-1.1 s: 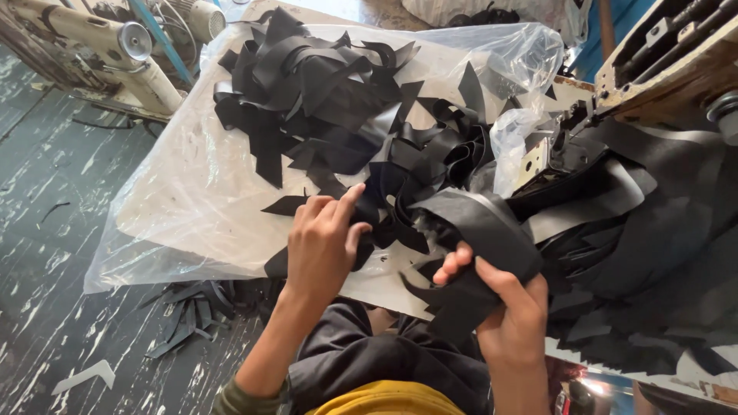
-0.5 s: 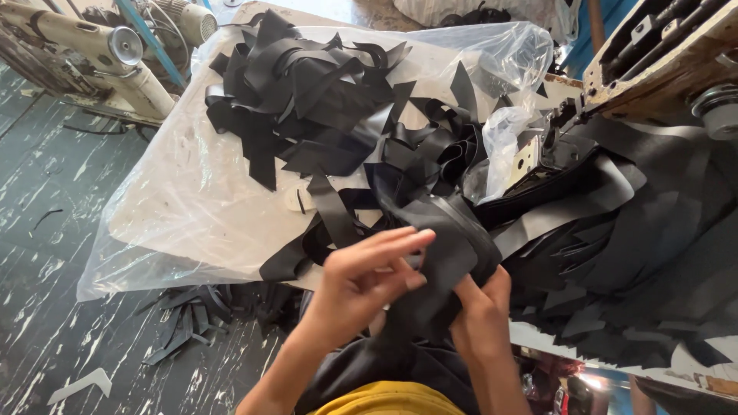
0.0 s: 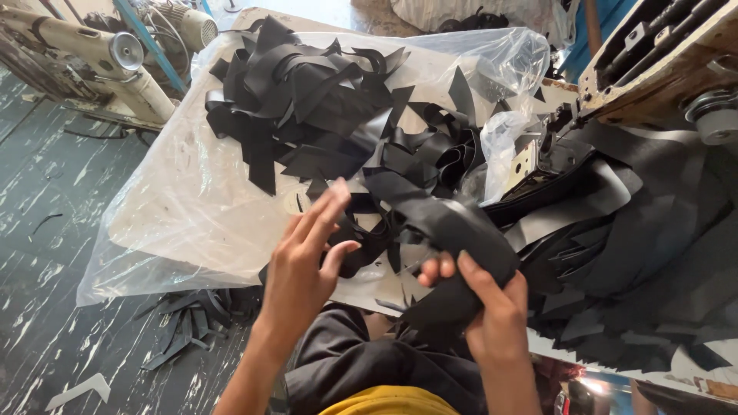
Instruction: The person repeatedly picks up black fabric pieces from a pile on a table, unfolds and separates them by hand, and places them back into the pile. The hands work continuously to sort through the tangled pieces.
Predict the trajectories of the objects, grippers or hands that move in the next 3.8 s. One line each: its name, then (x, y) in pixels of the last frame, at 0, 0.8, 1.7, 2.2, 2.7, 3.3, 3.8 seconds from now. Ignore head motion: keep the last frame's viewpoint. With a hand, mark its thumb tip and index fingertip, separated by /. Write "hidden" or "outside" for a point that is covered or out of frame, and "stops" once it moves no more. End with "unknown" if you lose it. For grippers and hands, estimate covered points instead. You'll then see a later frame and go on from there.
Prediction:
stack of folded black fabric strips: (464, 251) (471, 249) (444, 247) (390, 228) (403, 233) (449, 233) (431, 248)
black fabric strip: (349, 236) (346, 215) (336, 222) (337, 218) (344, 219) (324, 220) (343, 222)
left hand: (358, 247)/(344, 194) (353, 244)/(358, 230) (324, 235)/(322, 233) (336, 237)/(344, 223) (364, 243)/(353, 216) (320, 209)/(300, 175) (349, 205)/(346, 176)
right hand: (463, 262)/(451, 254) (455, 256)/(450, 251) (416, 248)/(417, 247) (353, 253)/(373, 231) (374, 228)/(385, 247) (439, 226)/(431, 227) (414, 248)/(400, 253)

